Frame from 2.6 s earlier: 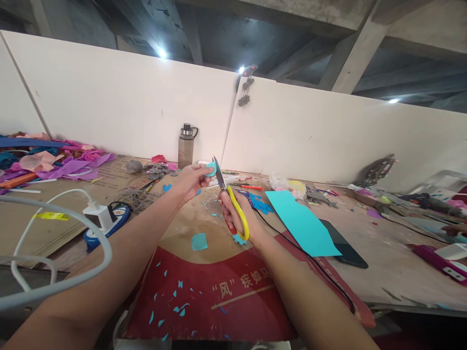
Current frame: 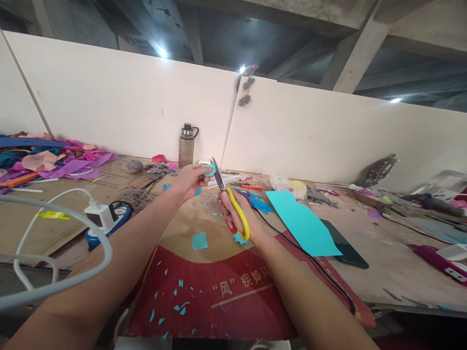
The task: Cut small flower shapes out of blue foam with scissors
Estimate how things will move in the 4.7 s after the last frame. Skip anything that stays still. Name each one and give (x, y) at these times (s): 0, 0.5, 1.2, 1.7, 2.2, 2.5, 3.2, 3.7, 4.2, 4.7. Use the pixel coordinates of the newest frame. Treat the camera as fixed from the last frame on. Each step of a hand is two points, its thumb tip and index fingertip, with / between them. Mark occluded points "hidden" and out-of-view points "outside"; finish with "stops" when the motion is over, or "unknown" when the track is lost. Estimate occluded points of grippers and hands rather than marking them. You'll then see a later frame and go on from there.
scissors with yellow and red handles: (225, 193) (225, 192) (225, 192) (225, 193) (225, 193) (225, 193) (237, 189) (243, 191) (238, 181) (239, 182)
small turquoise foam piece: (210, 170) (210, 169) (210, 168) (211, 169) (211, 169) (209, 169) (201, 172) (212, 171) (211, 159) (213, 167)
left hand: (218, 169)/(210, 172) (218, 168)/(207, 171) (219, 168)/(209, 170) (220, 169)/(213, 172) (220, 168)/(212, 171) (217, 166)/(209, 171) (206, 176)/(200, 173) (217, 170)/(210, 177) (219, 159)/(207, 167) (217, 164)/(208, 172)
right hand: (217, 191)/(222, 202) (214, 193)/(224, 202) (214, 193)/(222, 202) (216, 191)/(221, 202) (215, 191)/(221, 202) (215, 191)/(220, 203) (225, 181)/(228, 194) (229, 187)/(231, 185) (230, 173)/(225, 181) (233, 178)/(225, 188)

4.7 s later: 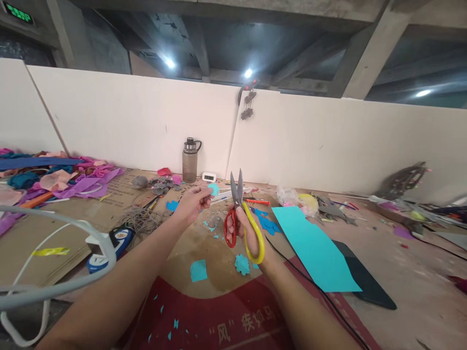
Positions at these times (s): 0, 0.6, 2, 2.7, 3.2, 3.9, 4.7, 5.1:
scissors with yellow and red handles: (240, 209) (253, 210) (239, 211) (231, 216) stops
small turquoise foam piece: (214, 190) (227, 201) (217, 196) stops
left hand: (218, 187)/(209, 195) (232, 207)/(225, 204) (224, 195)/(215, 197) (219, 196)/(210, 196) (220, 197)/(210, 197) (223, 198)/(210, 197) (224, 196)/(211, 197) (226, 192)/(213, 197)
right hand: (234, 206)/(227, 213) (236, 206)/(243, 202) (229, 210)/(231, 217) (225, 215)/(227, 226) stops

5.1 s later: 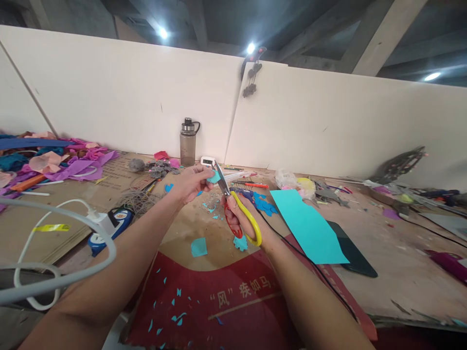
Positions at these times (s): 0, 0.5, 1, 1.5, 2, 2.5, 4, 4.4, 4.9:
left hand: (225, 171)/(212, 177) (226, 172)/(215, 177) (227, 176)/(216, 180) (229, 179)/(219, 185) (221, 174)/(208, 174) (224, 176)/(212, 176) stops

